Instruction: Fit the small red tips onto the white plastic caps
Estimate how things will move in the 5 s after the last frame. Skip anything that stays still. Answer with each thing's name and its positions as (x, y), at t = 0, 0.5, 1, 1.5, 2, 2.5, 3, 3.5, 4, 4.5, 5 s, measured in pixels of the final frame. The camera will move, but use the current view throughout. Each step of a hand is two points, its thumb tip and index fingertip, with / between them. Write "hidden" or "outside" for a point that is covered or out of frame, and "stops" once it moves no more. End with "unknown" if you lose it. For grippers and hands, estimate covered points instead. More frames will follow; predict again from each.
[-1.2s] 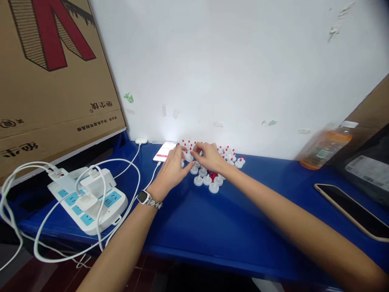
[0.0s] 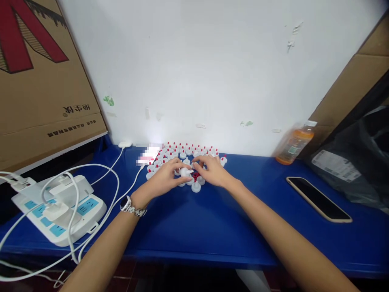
white plastic cap: (185, 172) (185, 189) (163, 166) hidden hidden hidden hidden hidden hidden hidden hidden
white plastic cap: hidden hidden hidden (175, 165) (186, 170) (174, 169) (173, 169) (178, 176) (170, 157) (182, 154) (182, 154)
left hand: (193, 178)/(193, 171) (176, 160)/(175, 164) (151, 159)/(153, 160) (180, 168)/(180, 164) (191, 174)/(187, 174) (180, 168)/(182, 167) (181, 172)/(179, 166) (172, 179)/(174, 175) (173, 173)/(171, 174) (188, 173)/(188, 168) (184, 168)/(183, 163)
right hand: (193, 165)/(192, 165) (187, 187)/(188, 190) (164, 163)/(165, 161) (177, 158)/(180, 163) (186, 158)/(194, 174) (194, 165)/(196, 169) (177, 169)/(177, 171) (178, 170)/(176, 171) (171, 154)/(171, 154) (189, 164)/(192, 171) (202, 156)/(207, 166)

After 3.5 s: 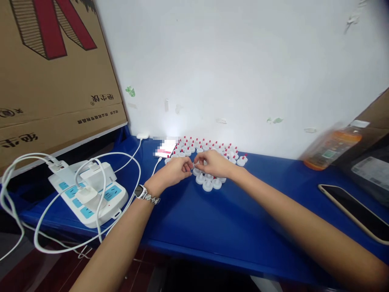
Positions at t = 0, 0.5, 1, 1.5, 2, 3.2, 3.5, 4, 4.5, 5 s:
white plastic cap: (197, 171) (187, 151) (204, 149) (204, 149) hidden hidden hidden hidden hidden hidden
white plastic cap: hidden hidden (208, 165) (202, 159) (211, 155) (200, 148) hidden hidden hidden hidden
white plastic cap: hidden hidden hidden hidden hidden hidden (205, 157) (216, 160) (216, 158) (207, 162)
left hand: (192, 174)/(193, 170) (193, 168)/(190, 169) (211, 169)/(210, 165) (207, 164)/(205, 159) (215, 164)/(212, 150) (202, 162)/(201, 162) (211, 163)/(208, 152) (220, 165)/(217, 159) (222, 163)/(218, 168) (211, 167)/(211, 157)
right hand: (198, 166)/(195, 166) (190, 148)/(189, 148) (214, 160)/(217, 168) (225, 153)/(230, 163) (215, 150)/(216, 152) (201, 144)/(202, 145) (211, 149)/(215, 158) (220, 149)/(225, 164) (222, 149)/(225, 165) (217, 164)/(218, 164)

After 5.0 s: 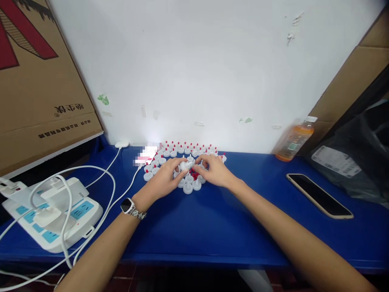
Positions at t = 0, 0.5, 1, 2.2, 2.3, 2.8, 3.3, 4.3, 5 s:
white plastic cap: (184, 166) (193, 153) (195, 153) hidden hidden hidden hidden hidden hidden
white plastic cap: hidden hidden (177, 171) (188, 163) (188, 163) (191, 165) (188, 165) (205, 158) hidden
small red tip: hidden hidden hidden (193, 159) (194, 160) (196, 159) (200, 155) (205, 149) hidden
left hand: (188, 171)/(188, 161) (183, 167)/(181, 163) (184, 170)/(183, 170) (192, 169)/(194, 156) (191, 168)/(193, 153) (196, 172)/(196, 161) (191, 170)/(191, 161) (190, 174)/(192, 174) (196, 173)/(197, 163)
right hand: (195, 167)/(196, 167) (190, 148)/(188, 149) (191, 147)/(192, 147) (191, 160)/(193, 166) (194, 156)/(197, 166) (195, 160)/(200, 171) (197, 164)/(197, 167) (202, 150)/(201, 150) (198, 160)/(201, 168)

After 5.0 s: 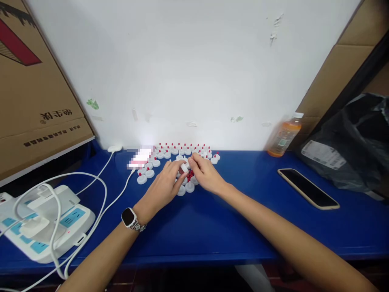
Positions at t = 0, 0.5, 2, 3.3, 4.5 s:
white plastic cap: (185, 166) (179, 165) (193, 161) (202, 178) hidden
left hand: (187, 174)/(188, 164) (179, 171)/(180, 161) (196, 168)/(195, 158) (190, 175)/(190, 166) (192, 170)/(191, 163)
right hand: (189, 161)/(193, 169) (192, 161)/(197, 167) (196, 154)/(198, 158) (204, 177)/(201, 176) (190, 160)/(197, 168)

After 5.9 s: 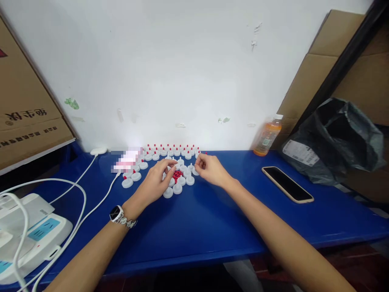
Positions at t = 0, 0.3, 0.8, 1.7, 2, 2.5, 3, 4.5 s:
white plastic cap: (196, 171) (192, 167) (189, 154) hidden hidden hidden hidden hidden
white plastic cap: hidden hidden hidden (174, 163) (163, 161) (146, 154) (171, 166) (199, 162)
left hand: (177, 169)/(179, 164) (174, 167)/(177, 167) (174, 168)/(178, 169) (175, 169)/(177, 160) (167, 166)/(169, 159) (154, 161)/(154, 150) (172, 173)/(174, 159) (187, 170)/(188, 163)
right hand: (195, 168)/(196, 169) (193, 165)/(193, 163) (191, 152)/(188, 152) (179, 153)/(187, 167) (180, 152)/(184, 166) (200, 144)/(202, 161) (180, 160)/(177, 159) (200, 159)/(202, 159)

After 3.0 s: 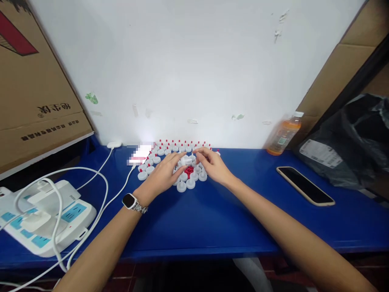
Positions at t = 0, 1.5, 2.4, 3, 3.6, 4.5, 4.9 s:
white plastic cap: (185, 161) (212, 158) (217, 155) (217, 155) hidden hidden hidden
white plastic cap: hidden hidden (181, 160) (200, 180) (215, 156) hidden hidden
left hand: (187, 167)/(188, 154) (201, 165)/(203, 159) (185, 163)/(184, 149) (190, 163)/(189, 161) (211, 160)/(209, 160) (183, 160)/(187, 148) (189, 164)/(189, 151)
right hand: (195, 155)/(191, 154) (213, 155)/(216, 155) (192, 158)/(193, 152) (203, 181)/(199, 178) (216, 153)/(214, 152) (196, 147)/(203, 160) (194, 153)/(192, 157)

